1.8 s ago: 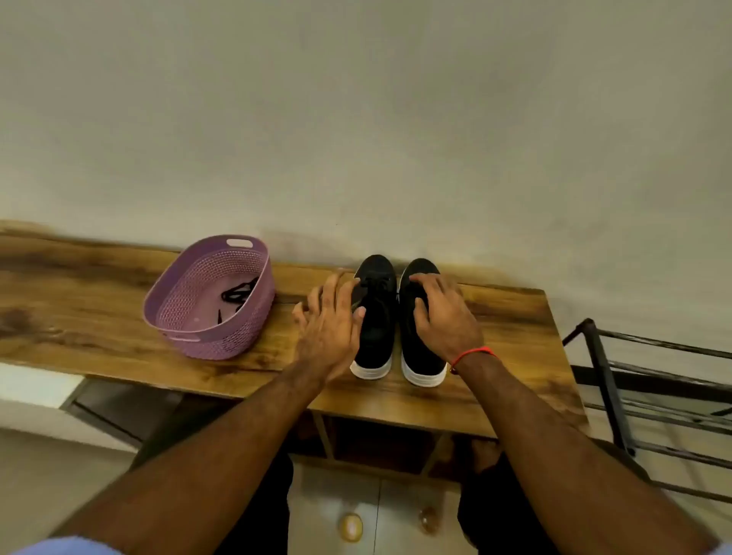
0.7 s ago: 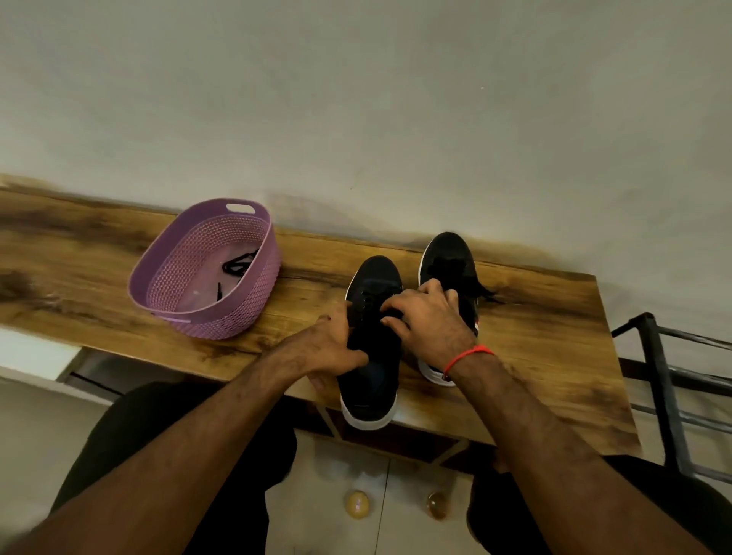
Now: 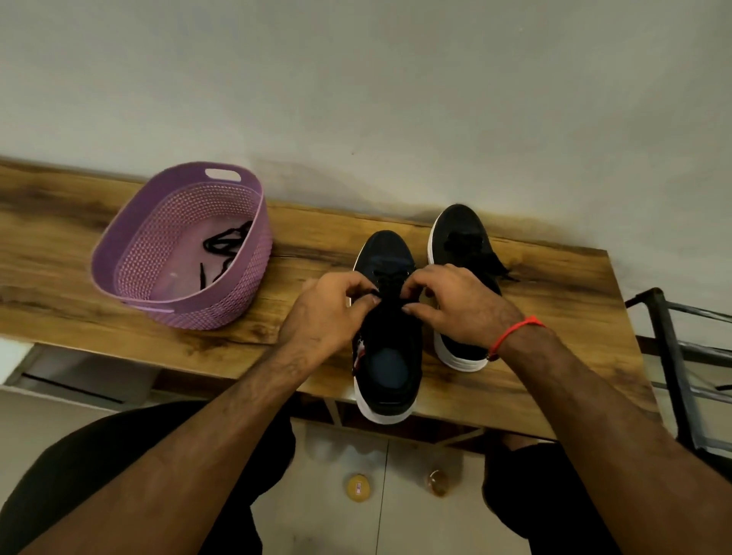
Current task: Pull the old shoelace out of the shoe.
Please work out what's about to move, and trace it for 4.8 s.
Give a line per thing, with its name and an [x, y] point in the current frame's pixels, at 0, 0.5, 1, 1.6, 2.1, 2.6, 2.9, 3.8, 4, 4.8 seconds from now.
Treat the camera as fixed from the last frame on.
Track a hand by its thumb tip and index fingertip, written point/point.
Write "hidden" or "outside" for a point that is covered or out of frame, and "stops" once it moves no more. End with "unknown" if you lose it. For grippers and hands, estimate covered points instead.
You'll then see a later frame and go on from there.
black shoelace: [389, 288] [394, 284] [394, 288] [401, 287] [408, 282] [433, 272] [468, 257] [403, 284] [411, 277] [401, 285]
left hand: [379, 293]/[381, 291] [360, 267]/[371, 251] [385, 293]/[386, 284] [380, 291]/[381, 295] [396, 322]/[373, 268] [392, 328]/[369, 254] [391, 331]/[375, 261] [401, 308]/[388, 263] [397, 333]/[368, 263] [389, 302]/[407, 278]
right hand: [401, 304]/[397, 295] [415, 276]/[408, 271] [408, 292]/[406, 290] [415, 256]/[416, 250] [431, 240]/[437, 217] [520, 169]/[534, 163] [586, 152]/[617, 139] [420, 284]/[422, 281] [456, 241]/[459, 239] [414, 279]/[417, 276]

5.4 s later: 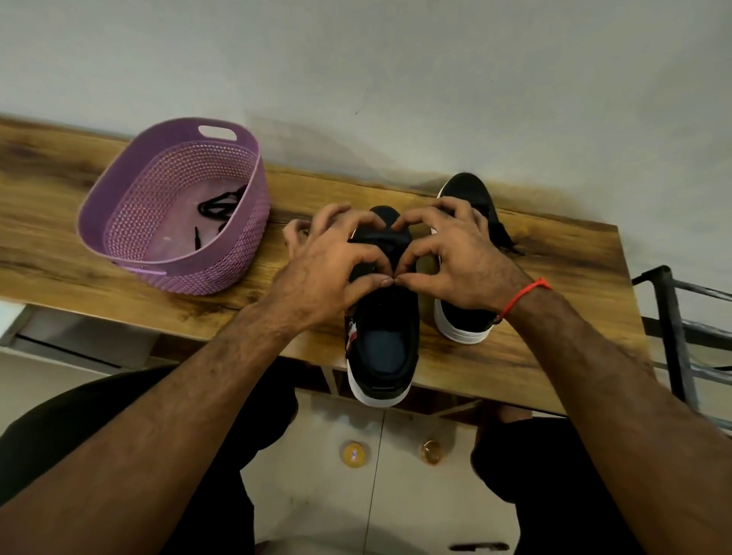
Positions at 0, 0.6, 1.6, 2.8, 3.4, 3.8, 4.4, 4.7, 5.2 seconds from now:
black shoelace: [389, 263] [388, 262] [389, 265] [392, 258] [390, 263] [393, 262] [390, 249] [388, 215] [403, 250]
left hand: [390, 283]/[388, 274] [399, 278]/[399, 271] [388, 272]/[389, 279] [367, 238]/[356, 181] [385, 277]/[379, 274] [391, 278]/[389, 267] [382, 232]/[391, 232] [307, 188]/[321, 186] [358, 233]/[317, 178]
right hand: [398, 283]/[401, 279] [392, 282]/[397, 275] [400, 286]/[404, 277] [464, 199]/[484, 151] [396, 282]/[398, 278] [400, 277]/[402, 270] [397, 270]/[403, 260] [445, 189]/[446, 189] [427, 226]/[421, 206]

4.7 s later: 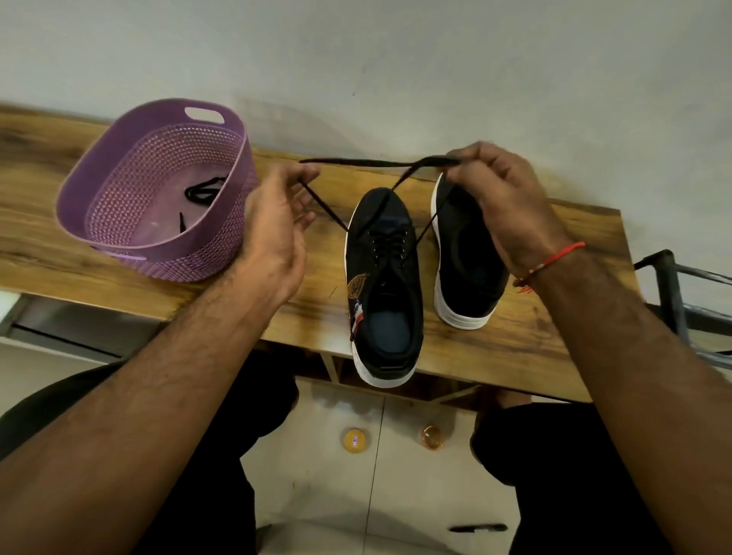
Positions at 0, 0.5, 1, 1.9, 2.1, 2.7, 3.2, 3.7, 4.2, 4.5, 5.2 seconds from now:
black shoelace: [387, 197] [402, 234] [387, 247] [385, 246] [386, 246] [381, 244] [370, 254] [378, 247] [390, 249] [363, 245] [360, 242]
left hand: [302, 170]/[317, 168] [356, 217]/[313, 161] [388, 269]/[379, 215] [389, 270]/[380, 236] [387, 263]/[386, 236] [365, 241]/[367, 211] [354, 225]/[349, 229] [363, 248]/[356, 247] [394, 258]/[394, 249] [341, 223]/[341, 225] [350, 216]/[349, 228]
right hand: [445, 170]/[446, 169] [427, 209]/[420, 189] [388, 285]/[404, 250] [392, 266]/[401, 245] [392, 272]/[398, 237] [398, 272]/[398, 243] [401, 273]/[401, 249] [407, 274]/[403, 245] [403, 271]/[400, 241] [402, 273]/[398, 244] [390, 284]/[384, 252]

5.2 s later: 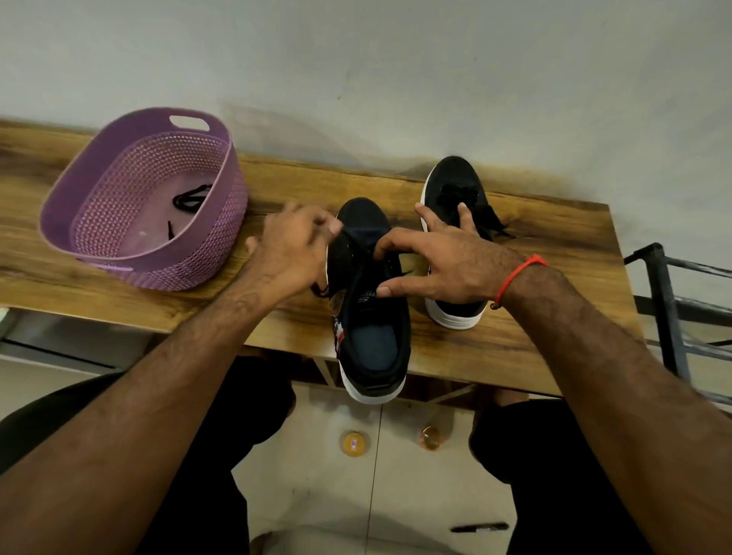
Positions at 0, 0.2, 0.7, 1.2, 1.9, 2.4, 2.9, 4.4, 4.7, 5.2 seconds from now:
black shoelace: [349, 246] [339, 239] [353, 250] [365, 242] [378, 242] [370, 240] [367, 244] [372, 245] [369, 248] [349, 252]
left hand: [338, 220]/[337, 232] [308, 202]/[298, 199] [363, 269]/[338, 216] [352, 262]/[336, 215] [353, 266]/[340, 222] [354, 266]/[345, 214] [365, 268]/[370, 245] [378, 257]/[379, 236] [376, 275]/[373, 260] [334, 207]/[326, 193]
right hand: [379, 287]/[373, 255] [378, 287]/[374, 256] [372, 277]/[368, 251] [387, 235]/[387, 239] [400, 216]/[406, 224] [391, 227]/[404, 230] [370, 255]/[380, 245] [380, 270]/[378, 239] stops

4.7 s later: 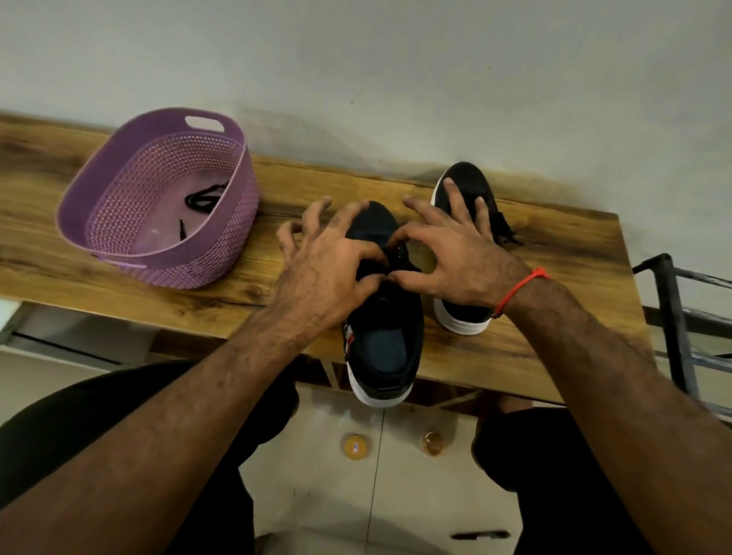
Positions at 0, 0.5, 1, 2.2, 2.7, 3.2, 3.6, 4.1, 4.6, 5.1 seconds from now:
black shoelace: [381, 252] [362, 256] [382, 256] [369, 254] [382, 251] [391, 246] [366, 252] [371, 253] [386, 246] [367, 247]
left hand: [387, 279]/[384, 264] [348, 210]/[340, 197] [393, 283]/[391, 263] [363, 274]/[361, 282] [363, 270]/[368, 244] [367, 272]/[361, 232] [371, 271]/[370, 234] [371, 270]/[368, 239] [366, 268]/[383, 230] [351, 222]/[355, 226]
right hand: [390, 275]/[388, 244] [391, 275]/[390, 246] [391, 276]/[393, 250] [370, 285]/[376, 263] [412, 249]/[409, 230] [449, 201]/[457, 207] [372, 272]/[377, 259] [372, 275]/[375, 241] [394, 268]/[401, 229] [401, 270]/[399, 247]

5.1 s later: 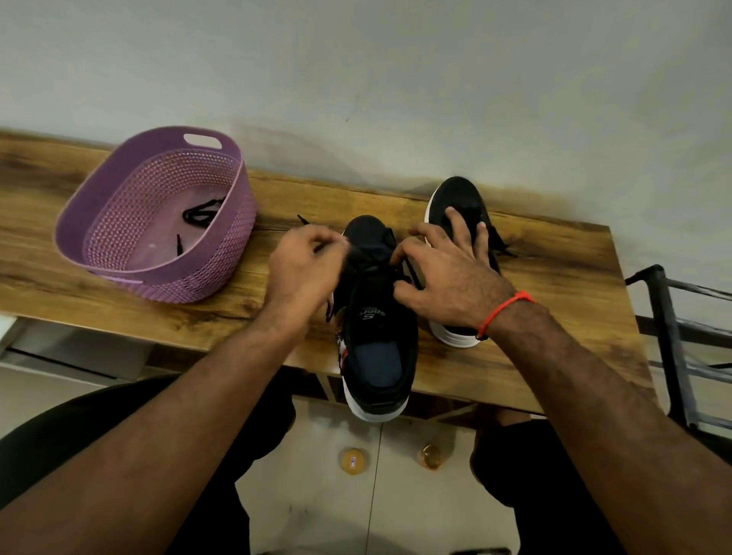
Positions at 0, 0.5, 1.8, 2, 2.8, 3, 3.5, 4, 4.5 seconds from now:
black sneaker with white sole: [376, 318] [376, 318] [376, 318] [378, 320] [376, 319] [379, 320] [384, 334] stops
black shoelace: [361, 261] [381, 266] [345, 268] [381, 265] [355, 276] [373, 270] [365, 285] [361, 288] [375, 271]
left hand: [345, 237]/[349, 241] [376, 276]/[375, 264] [339, 227]/[329, 209] [392, 278]/[387, 267] [381, 260]/[352, 243] [381, 280]/[358, 277] [360, 289]/[365, 297] [359, 290]/[364, 298] [362, 285]/[360, 277]
right hand: [395, 284]/[393, 261] [393, 283]/[388, 240] [402, 290]/[387, 237] [402, 289]/[389, 233] [401, 291]/[386, 237] [399, 291]/[382, 238] [392, 301]/[380, 268] [366, 298]/[367, 285] [390, 275]/[385, 255]

